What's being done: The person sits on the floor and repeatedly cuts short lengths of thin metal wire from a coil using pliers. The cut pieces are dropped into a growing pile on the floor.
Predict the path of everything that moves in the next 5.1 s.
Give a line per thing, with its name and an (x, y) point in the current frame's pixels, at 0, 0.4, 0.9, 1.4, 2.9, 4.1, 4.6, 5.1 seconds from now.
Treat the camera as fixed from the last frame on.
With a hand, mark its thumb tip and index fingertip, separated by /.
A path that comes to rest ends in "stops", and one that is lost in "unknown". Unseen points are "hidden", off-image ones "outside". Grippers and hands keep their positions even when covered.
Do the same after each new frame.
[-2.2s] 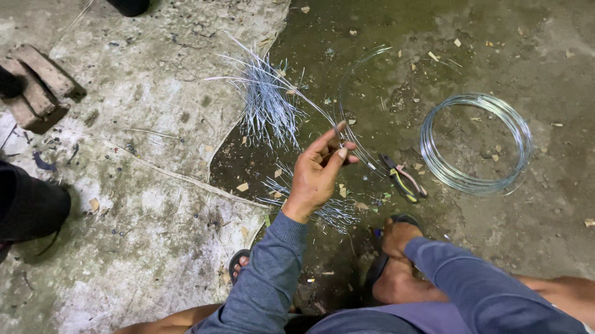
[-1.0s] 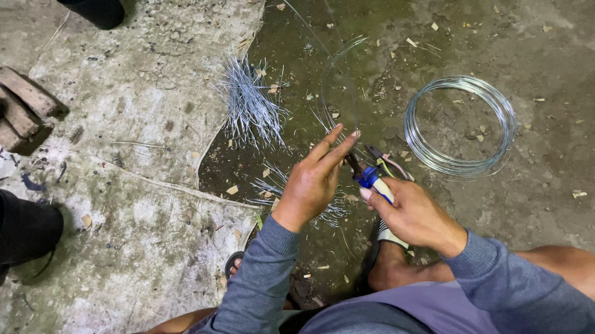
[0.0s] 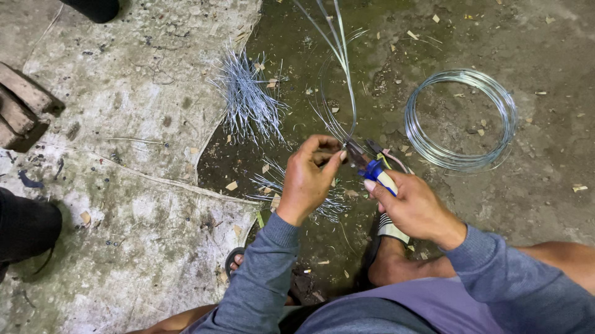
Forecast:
blue and white handled pliers: (373, 170) (380, 164) (385, 151) (385, 155) (371, 180) (397, 154) (385, 177) (380, 179)
small bunch of thin wire strands: (351, 93) (340, 113) (351, 124) (356, 130) (333, 109) (361, 123) (372, 132) (377, 128)
left hand: (342, 155)/(338, 143) (339, 149)/(342, 146) (348, 157)/(355, 151) (354, 164)/(362, 166) (335, 148)/(338, 140) (339, 155)/(341, 147) (342, 156)/(343, 155) (345, 155)/(348, 158)
right hand: (368, 187)/(379, 200) (375, 180)/(383, 170) (396, 170)/(396, 148) (400, 169)/(397, 156) (369, 198)/(377, 193) (381, 169)/(384, 170) (377, 194)/(377, 182) (374, 194)/(380, 185)

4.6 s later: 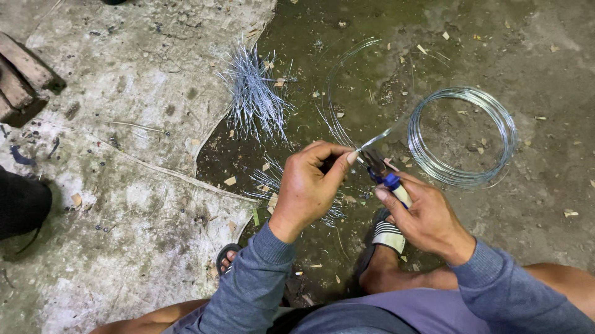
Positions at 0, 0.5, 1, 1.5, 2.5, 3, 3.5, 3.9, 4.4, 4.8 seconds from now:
blue and white handled pliers: (390, 181) (385, 182) (386, 181) (388, 183) (392, 181) (394, 177) (415, 161) (410, 163) (408, 158) (403, 163)
small bunch of thin wire strands: (383, 135) (386, 132) (384, 129) (396, 131) (418, 132) (422, 132) (401, 106) (386, 129) (370, 140) (355, 149)
left hand: (351, 156)/(352, 155) (354, 156)/(356, 159) (352, 156)/(357, 161) (351, 156)/(359, 162) (353, 157)/(363, 165) (357, 158)/(366, 166) (362, 160)/(371, 159) (377, 171)/(381, 168) (373, 170)/(379, 160) (357, 164)/(366, 153)
right hand: (380, 196)/(381, 185) (378, 197)/(384, 188) (378, 196)/(381, 184) (380, 198)/(385, 192) (382, 193)/(384, 174) (386, 185)/(390, 177) (394, 180)/(405, 186) (386, 181)/(404, 187) (390, 183)/(411, 184) (388, 186)/(387, 179)

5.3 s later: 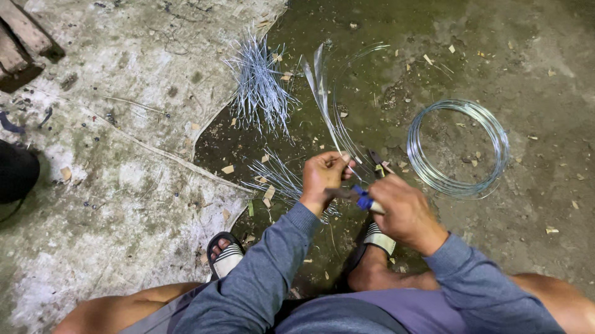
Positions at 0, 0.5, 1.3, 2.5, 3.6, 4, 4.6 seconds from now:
blue and white handled pliers: (363, 198) (346, 207) (366, 185) (373, 226) (377, 230) (377, 230) hidden
small bunch of thin wire strands: (329, 125) (319, 155) (311, 153) hidden hidden hidden hidden
single thin wire piece: hidden hidden hidden hidden (360, 194) (362, 216) (346, 195)
left hand: (348, 156)/(352, 156) (328, 160)/(332, 163) (308, 152)/(315, 146) (303, 181)/(303, 175) (329, 200)/(331, 195) (325, 200)/(329, 196) (336, 174)/(338, 171)
right hand: (376, 209)/(373, 197) (362, 221)/(356, 204) (354, 200)/(363, 204) (379, 235)/(380, 228) (367, 187)/(365, 187) (377, 192)/(371, 193) (344, 192)/(339, 198)

